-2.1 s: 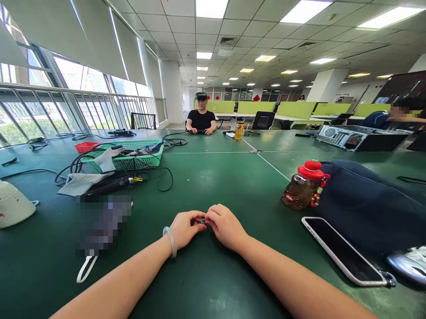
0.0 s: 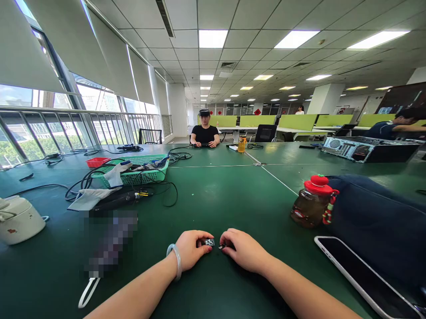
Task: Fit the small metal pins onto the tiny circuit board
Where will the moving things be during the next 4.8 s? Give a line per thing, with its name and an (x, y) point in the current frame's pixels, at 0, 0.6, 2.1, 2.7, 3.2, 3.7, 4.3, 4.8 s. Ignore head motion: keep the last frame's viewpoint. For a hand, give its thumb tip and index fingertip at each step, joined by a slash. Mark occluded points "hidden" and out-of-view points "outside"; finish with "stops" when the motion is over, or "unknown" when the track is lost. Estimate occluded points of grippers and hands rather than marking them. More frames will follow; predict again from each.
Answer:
left hand: (211, 248)/(213, 239) (211, 248)/(214, 239) (212, 248)/(213, 239) (212, 249)/(214, 241) (212, 249)/(214, 240) (215, 252)/(214, 237) (196, 228)/(198, 229) (194, 231)/(196, 232)
right hand: (224, 249)/(223, 247) (279, 198)/(294, 206) (230, 247)/(237, 244) (230, 248)/(235, 248) (230, 249)/(235, 249) (232, 243)/(231, 237) (241, 231)/(241, 228) (241, 231)/(241, 225)

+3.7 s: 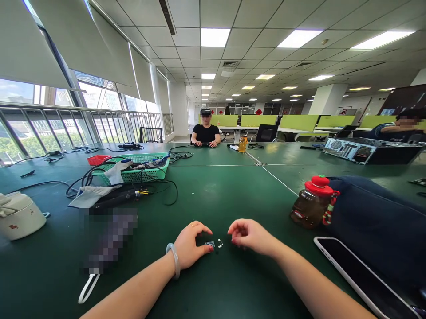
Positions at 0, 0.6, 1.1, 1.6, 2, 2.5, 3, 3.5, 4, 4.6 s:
left hand: (214, 250)/(213, 236) (196, 227)/(197, 228) (193, 229)/(196, 230) (210, 249)/(212, 229) (211, 251)/(214, 242) (210, 247)/(213, 244) (208, 242)/(212, 240) (209, 240)/(213, 237) (214, 245)/(217, 239) (217, 248)/(220, 233)
right hand: (231, 242)/(230, 236) (240, 231)/(240, 227) (240, 231)/(240, 225) (234, 258)/(225, 246) (222, 255)/(220, 245) (221, 254)/(223, 252) (223, 242)/(222, 246) (222, 245)/(223, 248) (220, 241)/(219, 246) (216, 242)/(217, 248)

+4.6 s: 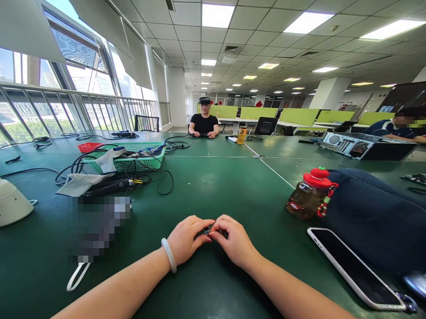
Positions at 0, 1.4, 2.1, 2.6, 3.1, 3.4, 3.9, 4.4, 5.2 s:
tiny blue circuit board: (207, 232) (208, 234) (208, 234) (208, 234) (209, 235) (204, 225) (205, 226) (205, 227) (198, 201)
left hand: (211, 237)/(214, 222) (212, 240)/(216, 223) (212, 241)/(217, 222) (212, 242)/(217, 223) (211, 239)/(216, 221) (202, 226)/(206, 211) (204, 228)/(208, 212) (204, 228)/(208, 213) (198, 206)/(200, 195)
right hand: (211, 231)/(212, 237) (210, 236)/(214, 237) (211, 236)/(214, 237) (210, 236)/(214, 237) (214, 236)/(216, 232) (257, 192)/(248, 198) (253, 194)/(225, 204) (212, 247)/(209, 238) (300, 166)/(308, 162)

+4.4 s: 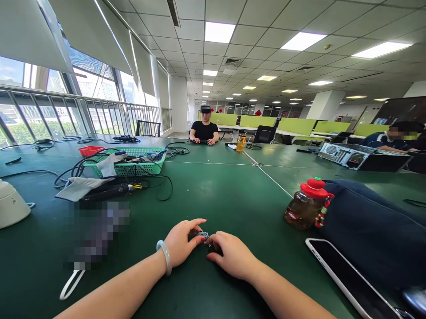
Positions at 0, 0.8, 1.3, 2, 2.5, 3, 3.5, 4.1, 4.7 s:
tiny blue circuit board: (204, 235) (198, 209) (203, 238) (204, 238) (205, 234) (204, 234) (202, 228) (194, 223) (198, 227)
small silver metal pin: (208, 245) (208, 245) (208, 245) (208, 245) (208, 245) (208, 245) (208, 245) (207, 241) (205, 237)
left hand: (203, 236)/(207, 221) (198, 213)/(200, 202) (205, 240)/(207, 230) (204, 241)/(209, 230) (205, 239)/(206, 223) (206, 241)/(204, 225) (203, 233)/(200, 223) (195, 225)/(195, 220) (198, 230)/(198, 221)
right hand: (210, 257)/(207, 247) (297, 177)/(304, 173) (211, 259)/(208, 243) (214, 240)/(213, 246) (212, 235)/(209, 234) (210, 235)/(206, 235) (215, 237)/(206, 228) (209, 244)/(205, 240) (207, 236)/(207, 238)

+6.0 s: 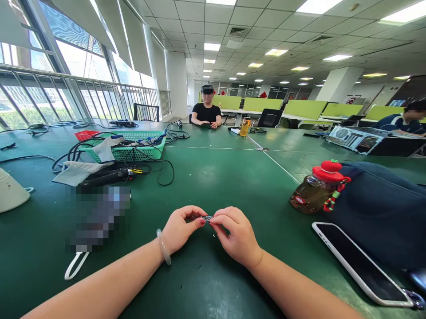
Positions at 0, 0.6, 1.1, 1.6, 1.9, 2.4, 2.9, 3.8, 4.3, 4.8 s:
left hand: (207, 219)/(207, 217) (206, 220)/(206, 219) (206, 221)/(206, 219) (206, 221)/(206, 219) (206, 221)/(207, 219) (207, 221)/(207, 219) (207, 221)/(207, 218) (207, 229)/(209, 215) (203, 220)/(203, 211) (204, 223)/(204, 215)
right hand: (214, 223)/(210, 224) (214, 223)/(210, 224) (215, 224)/(211, 225) (214, 224)/(210, 225) (215, 224)/(211, 224) (215, 224)/(211, 224) (214, 223)/(211, 224) (213, 226)/(210, 228) (211, 242)/(211, 235) (213, 241)/(213, 233)

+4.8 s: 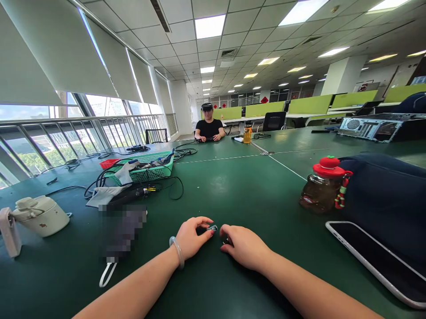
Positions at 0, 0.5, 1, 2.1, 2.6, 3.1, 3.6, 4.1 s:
tiny blue circuit board: (213, 229) (213, 229) (214, 231) (217, 237) (216, 239) (217, 237) stops
small silver metal pin: (224, 243) (227, 238) (230, 234) (222, 234) hidden hidden hidden hidden
left hand: (213, 231)/(213, 223) (213, 233)/(214, 224) (213, 233)/(214, 225) (216, 242)/(219, 230) (218, 245)/(221, 235) (218, 243)/(220, 232) (217, 239)/(221, 228) (222, 235)/(224, 227)
right hand: (224, 248)/(223, 240) (227, 245)/(227, 245) (233, 235)/(232, 234) (228, 231)/(226, 236) (225, 235)/(223, 241) (224, 233)/(221, 237) (221, 238)/(222, 237) (219, 240)/(223, 239)

